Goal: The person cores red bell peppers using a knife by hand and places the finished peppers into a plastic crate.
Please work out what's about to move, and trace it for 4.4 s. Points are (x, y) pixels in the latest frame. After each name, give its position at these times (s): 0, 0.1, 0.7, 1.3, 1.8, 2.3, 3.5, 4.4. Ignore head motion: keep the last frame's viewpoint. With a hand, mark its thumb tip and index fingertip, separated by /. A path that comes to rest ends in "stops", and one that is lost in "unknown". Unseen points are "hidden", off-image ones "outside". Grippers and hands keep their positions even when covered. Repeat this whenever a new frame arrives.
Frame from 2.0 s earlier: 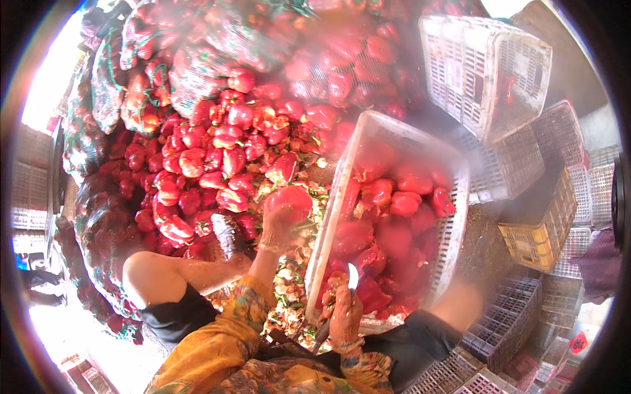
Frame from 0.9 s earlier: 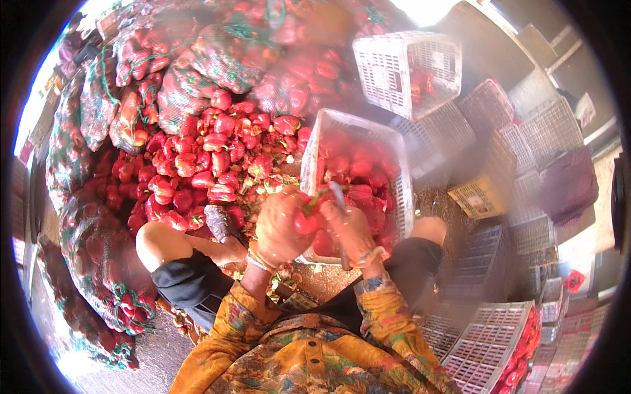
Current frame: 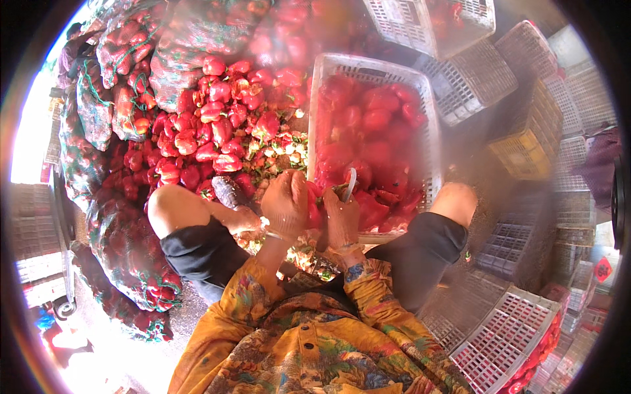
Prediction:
small curved knife: (349, 191) (348, 188) (359, 193) (432, 174) (482, 231) (330, 159) hidden (292, 208)
red bell pepper: (310, 204) (307, 199) (308, 198) (288, 212) (422, 219) (411, 218) hidden hidden
red bell pepper: (266, 125) (266, 125) (266, 125) (266, 125) (266, 125) (266, 125) (268, 127) (263, 156)
left hand: (298, 172)/(299, 182) (294, 167)/(295, 179) (293, 158)/(297, 168) (261, 163)/(275, 166) (395, 206)/(390, 202) (335, 215)/(330, 208) (274, 129)/(257, 130) (267, 169)/(276, 160)
right hand: (328, 188)/(326, 197) (326, 186)/(326, 192) (335, 189)/(340, 188) (441, 129)/(430, 140) (509, 199)/(498, 195) (315, 166)/(315, 179) (412, 193)/(415, 192) (288, 164)/(287, 171)

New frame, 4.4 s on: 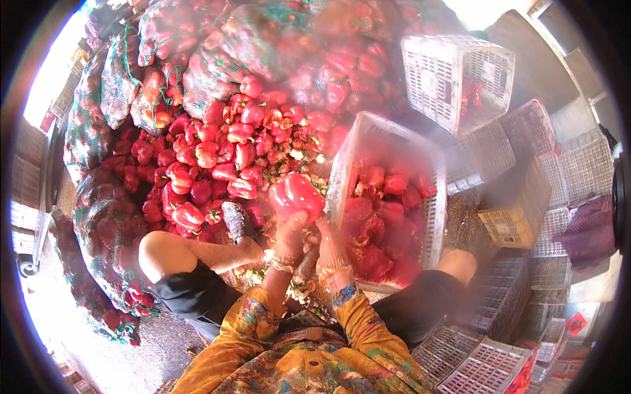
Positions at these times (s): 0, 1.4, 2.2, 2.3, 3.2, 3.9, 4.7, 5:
small curved knife: (314, 251) (355, 255) (342, 269) (338, 270) (374, 257) (413, 258) (433, 259) (416, 287)
red bell pepper: (296, 197) (333, 250) (324, 249) (321, 250) (341, 250) (382, 233) (408, 226) (407, 267)
left hand: (300, 211)/(303, 203) (322, 221)/(319, 231) (307, 220)/(315, 227) (304, 220)/(313, 229) (336, 244)/(342, 234) (344, 243)/(344, 239) (254, 214)/(253, 207) (380, 266)/(381, 249)
right hand: (320, 211)/(313, 215) (344, 256)/(345, 255) (331, 262)/(342, 249) (320, 272)/(334, 257) (358, 249)/(360, 245) (396, 246)/(408, 234) (420, 241)/(424, 226) (420, 286)/(425, 268)

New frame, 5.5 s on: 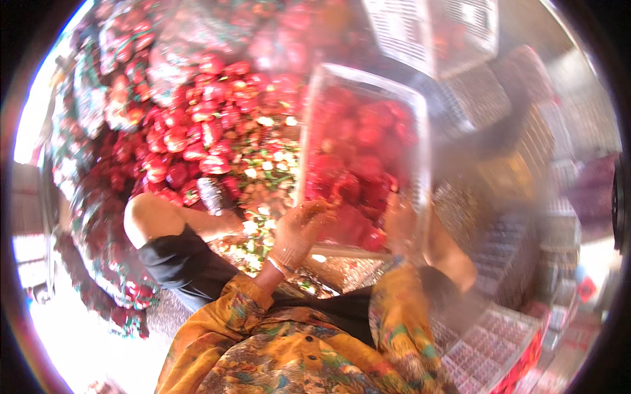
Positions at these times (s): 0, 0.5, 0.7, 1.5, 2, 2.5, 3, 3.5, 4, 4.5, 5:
small curved knife: hidden hidden hidden (301, 160) (330, 200) (318, 207) (334, 216) (376, 160) (388, 166) (368, 139) (356, 125)
red bell pepper: (221, 149) (220, 153) (220, 150) (261, 161) (292, 203) (291, 212) (300, 206) (298, 202) (312, 166) hidden hidden
red bell pepper: (215, 164) (215, 164) (215, 164) (215, 164) (215, 164) (215, 164) (215, 164) (215, 164) (215, 164) (215, 164) (212, 176)
left hand: (322, 216)/(327, 209) (229, 161)/(218, 157) (235, 164)/(226, 143) (265, 178)/(271, 144) (301, 205)/(289, 181) (284, 184)/(285, 189) (284, 170)/(287, 180) (278, 171)/(285, 182) (308, 159)/(308, 154) (245, 179)/(240, 174) (229, 173)/(223, 170)
right hand: (396, 190)/(397, 199) (402, 192)/(408, 196) (405, 200)/(411, 206) (282, 164)/(290, 146) (315, 199)/(311, 197) (306, 206)/(304, 204) (318, 212)/(310, 202) (364, 131)/(355, 154) (391, 130)/(382, 125) (358, 117)/(353, 128) (346, 120)/(347, 128)

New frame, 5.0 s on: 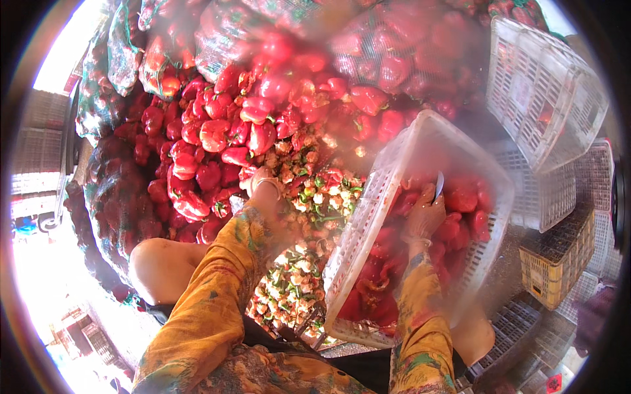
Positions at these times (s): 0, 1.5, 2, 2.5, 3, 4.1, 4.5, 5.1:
small curved knife: (437, 192) (454, 367) (443, 292) (430, 243) (415, 236) (373, 275) (353, 292) (403, 284)
red bell pepper: (252, 178) (335, 288) (372, 271) hidden hidden hidden hidden hidden
red bell pepper: (237, 156) (237, 156) (237, 156) (237, 156) (246, 160) (313, 298) (338, 312) (360, 291)
left hand: (273, 178)/(267, 171) (346, 286)/(344, 269) (367, 272)/(363, 247) (322, 240)/(322, 229) (255, 156)/(235, 159) (309, 269)/(310, 251) (347, 281)/(345, 270) (347, 257)/(344, 259)
right hand: (429, 183)/(425, 187) (463, 351)/(456, 328) (454, 251)/(430, 243) (419, 234)/(405, 239) (407, 235)/(404, 236) (329, 303)/(337, 293) (345, 285)/(349, 281) (394, 269)/(383, 271)

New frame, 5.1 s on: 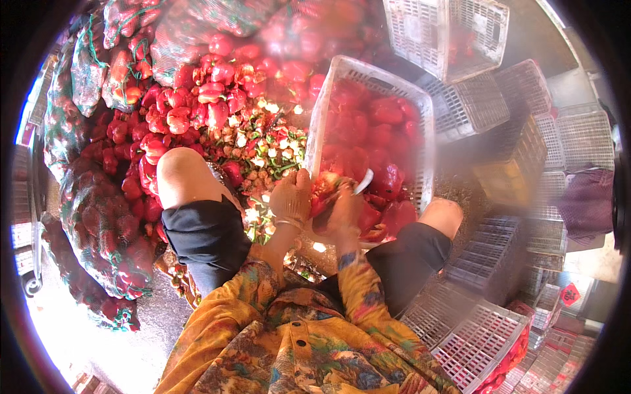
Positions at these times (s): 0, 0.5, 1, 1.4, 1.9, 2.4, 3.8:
small curved knife: (359, 189) (427, 197) (393, 140) (369, 140) (344, 122) (337, 123) (329, 213)
red bell pepper: (321, 195) (302, 179) (360, 165) hidden hidden hidden hidden
red bell pepper: (217, 114) (217, 114) (217, 114) (217, 114) (218, 112) (207, 110) (301, 208)
left hand: (301, 173)/(302, 183) (274, 140)/(286, 152) (272, 175)/(276, 175) (272, 174)/(274, 171) (223, 114)/(211, 109) (225, 110)/(213, 98) (295, 185)/(291, 190)
right hand: (346, 178)/(337, 184) (430, 172)/(419, 174) (405, 94)/(384, 105) (356, 133)/(349, 148) (340, 124)/(332, 128) (334, 133)/(327, 134) (314, 209)/(311, 201)

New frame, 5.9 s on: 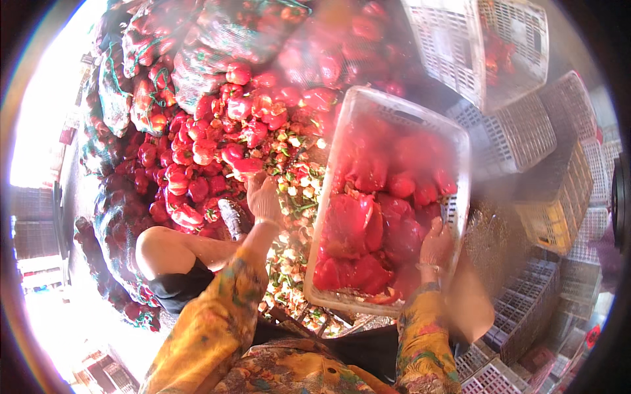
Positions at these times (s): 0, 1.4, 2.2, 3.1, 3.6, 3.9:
small curved knife: hidden (330, 258) (349, 270) (471, 282) (477, 200) (435, 187)
red bell pepper: (248, 169) (302, 267) (318, 257) (370, 237) hidden hidden
left hand: (273, 176)/(268, 173) (306, 276)/(301, 245) (307, 227)/(308, 233) (354, 166)/(360, 171) (398, 229)/(405, 220) (293, 174)/(295, 168)
right hand: (443, 221)/(441, 229) (314, 262)/(318, 260) (334, 267)/(328, 267) (470, 263)/(469, 251) (470, 200)/(462, 201) (430, 186)/(429, 191)

